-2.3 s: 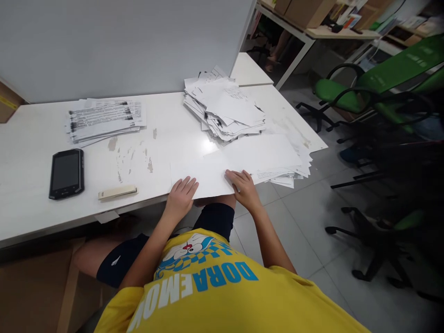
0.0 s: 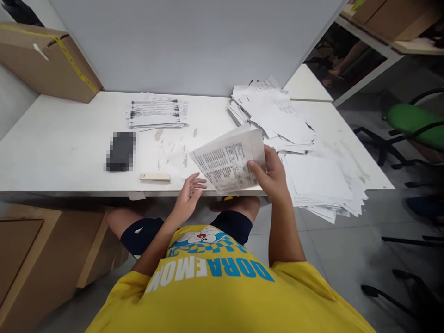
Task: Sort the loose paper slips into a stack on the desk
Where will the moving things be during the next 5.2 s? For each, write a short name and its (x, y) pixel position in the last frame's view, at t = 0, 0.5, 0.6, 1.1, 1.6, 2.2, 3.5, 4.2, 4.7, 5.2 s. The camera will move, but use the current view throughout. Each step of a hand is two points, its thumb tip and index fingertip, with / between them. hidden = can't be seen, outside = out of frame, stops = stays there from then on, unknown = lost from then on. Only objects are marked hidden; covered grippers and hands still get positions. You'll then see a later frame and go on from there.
printed bank statement slips: (229, 161) (213, 166) (217, 164) (220, 161) (192, 133) (181, 126) (194, 194) (166, 109) (157, 108) (157, 108)
left hand: (201, 189)/(201, 174) (202, 173)/(195, 157) (203, 173)/(200, 162) (196, 170)/(195, 159) (170, 132)/(160, 122) (168, 117)/(164, 113) (166, 190)/(164, 176) (171, 192)/(164, 176) (167, 189)/(160, 176) (166, 187)/(156, 175)
right hand: (249, 162)/(250, 146) (226, 161)/(212, 153) (237, 160)/(234, 143) (243, 158)/(245, 152) (232, 161)/(233, 155) (220, 141)/(213, 143) (214, 197)/(214, 196) (177, 116)/(178, 113) (242, 122)/(252, 117) (276, 125)/(272, 130)

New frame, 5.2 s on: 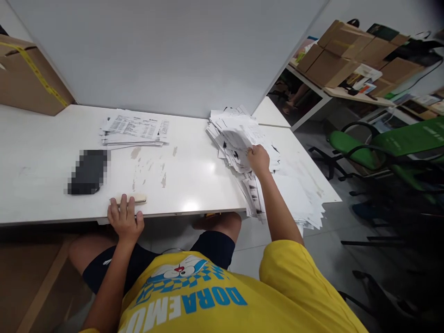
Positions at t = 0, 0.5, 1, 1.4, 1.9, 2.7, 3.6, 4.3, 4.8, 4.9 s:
white letter slips with sparse text: (244, 146) (195, 201) (212, 205) (243, 187) (195, 222) (192, 215) (176, 209) (182, 215) (183, 217) (184, 218)
white slip with a printed box outline: hidden (162, 198) (171, 206) (182, 207) (183, 191) (182, 180) (222, 178) stops
left hand: (144, 212)/(133, 198) (175, 212)/(180, 201) (166, 212)/(167, 206) (169, 214)/(169, 209) (168, 213)/(182, 218) (171, 223)/(164, 213) (153, 216)/(153, 207) (153, 228)/(158, 218) (128, 232)/(125, 220) (135, 222)/(133, 208)
right hand: (250, 150)/(247, 153) (206, 220)/(197, 209) (233, 225)/(218, 214) (244, 210)/(245, 198) (203, 235)/(202, 232) (209, 189)/(207, 180) (215, 203)/(213, 205) (205, 221)/(204, 214) unknown

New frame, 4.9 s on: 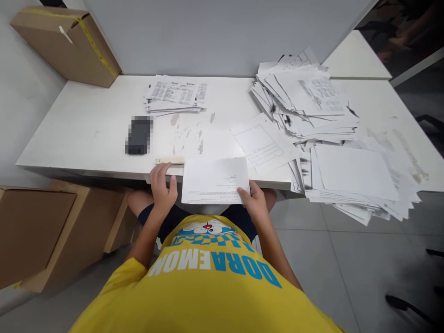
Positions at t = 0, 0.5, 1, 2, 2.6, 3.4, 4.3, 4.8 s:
white letter slips with sparse text: (216, 180) (212, 179) (220, 172) (168, 84) (172, 89) stops
white slip with a printed box outline: (264, 144) (264, 144) (264, 144) (264, 144) (254, 141) (236, 146) (237, 152) (221, 146)
bank statement slip with logo and table: hidden hidden hidden hidden (347, 159) (336, 160) outside (253, 155)
left hand: (174, 176)/(172, 165) (183, 172)/(186, 160) (182, 170)/(184, 154) (170, 63)/(157, 64) (249, 178)/(254, 162) (239, 178)/(249, 167) (240, 184)/(251, 176) (248, 186)/(251, 162)
right hand: (238, 187)/(238, 181) (235, 185)/(234, 180) (247, 176)/(245, 172) (342, 181)/(342, 177) (327, 172)/(332, 166) (309, 172)/(317, 165) (421, 191)/(379, 164) (284, 173)/(281, 174)

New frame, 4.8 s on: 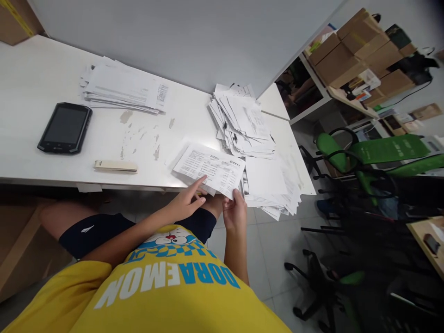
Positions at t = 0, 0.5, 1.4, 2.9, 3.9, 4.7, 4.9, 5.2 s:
cream stapler: (116, 166) (116, 166) (116, 166) (116, 166) (116, 166) (123, 171) stops
bank statement slip with logo and table: (210, 169) (201, 169) (195, 181) (216, 163) (174, 194) (170, 194) stops
left hand: (204, 199)/(208, 176) (189, 198)/(191, 190) (182, 182)/(179, 164) (180, 161)/(179, 152) (137, 193)/(131, 179) (137, 183)/(136, 169) stops
right hand: (233, 187)/(230, 187) (215, 191)/(216, 197) (217, 196)/(216, 191) (222, 177)/(228, 172) (203, 202)/(206, 187) (198, 205)/(202, 190) stops

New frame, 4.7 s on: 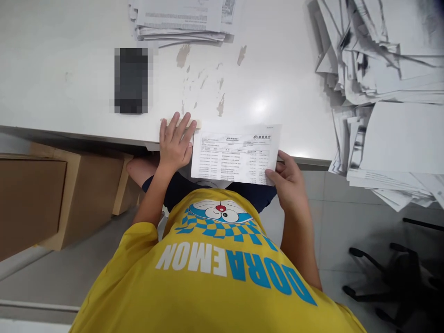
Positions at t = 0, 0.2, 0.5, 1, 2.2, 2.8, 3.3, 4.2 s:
cream stapler: (180, 125) (181, 125) (182, 126) (184, 132) (175, 142) (176, 135) (169, 132) (165, 119)
bank statement slip with logo and table: (236, 154) (233, 154) (235, 153) (238, 153) (234, 161) (254, 139) outside outside
left hand: (195, 140)/(192, 123) (193, 140)/(190, 126) (194, 140)/(191, 127) (195, 148)/(199, 130) (184, 148)/(184, 132) (184, 145)/(181, 125) (182, 140)/(178, 123) (165, 126)/(157, 96)
right hand: (266, 169)/(273, 150) (263, 169)/(270, 151) (264, 168)/(270, 149) (267, 167)/(273, 148) (269, 170)/(268, 152) (292, 157)/(299, 136) (217, 18)/outside (424, 14)/(421, 12)

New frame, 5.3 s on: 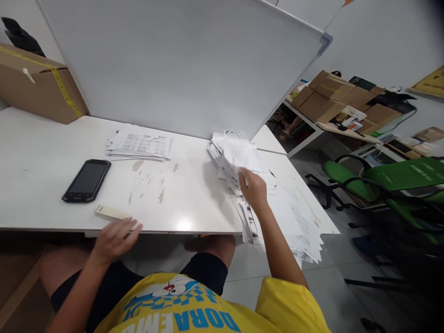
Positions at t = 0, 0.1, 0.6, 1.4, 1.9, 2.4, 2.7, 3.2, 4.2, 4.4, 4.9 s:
cream stapler: (113, 214) (113, 214) (113, 214) (113, 214) (113, 214) (113, 214) (113, 214) (123, 216) (124, 218) stops
printed slips with an oval stamp: (237, 159) (212, 178) (181, 219) (189, 226) (191, 235) (175, 242) (170, 241) (179, 241) (173, 239) (172, 240) (181, 161)
slip with dense paragraphs of text: hidden (231, 165) (224, 175) stops
left hand: (135, 229)/(145, 230) (163, 253)/(171, 240) (177, 238)/(180, 236) (183, 242)/(187, 245) (166, 244)/(164, 237) (144, 255)/(145, 245) (127, 256)/(131, 243) (135, 220)/(137, 208) (136, 226)/(141, 209) (135, 226)/(139, 208) (136, 225)/(134, 205)
right hand: (238, 175)/(234, 169) (225, 205)/(217, 198) (204, 250)/(189, 252) (204, 243)/(205, 231) (210, 247)/(209, 232) (196, 252)/(193, 235) (192, 252)/(188, 236) (199, 252)/(195, 237) (194, 246)/(190, 235) (195, 246)/(190, 234) (196, 176)/(193, 166)

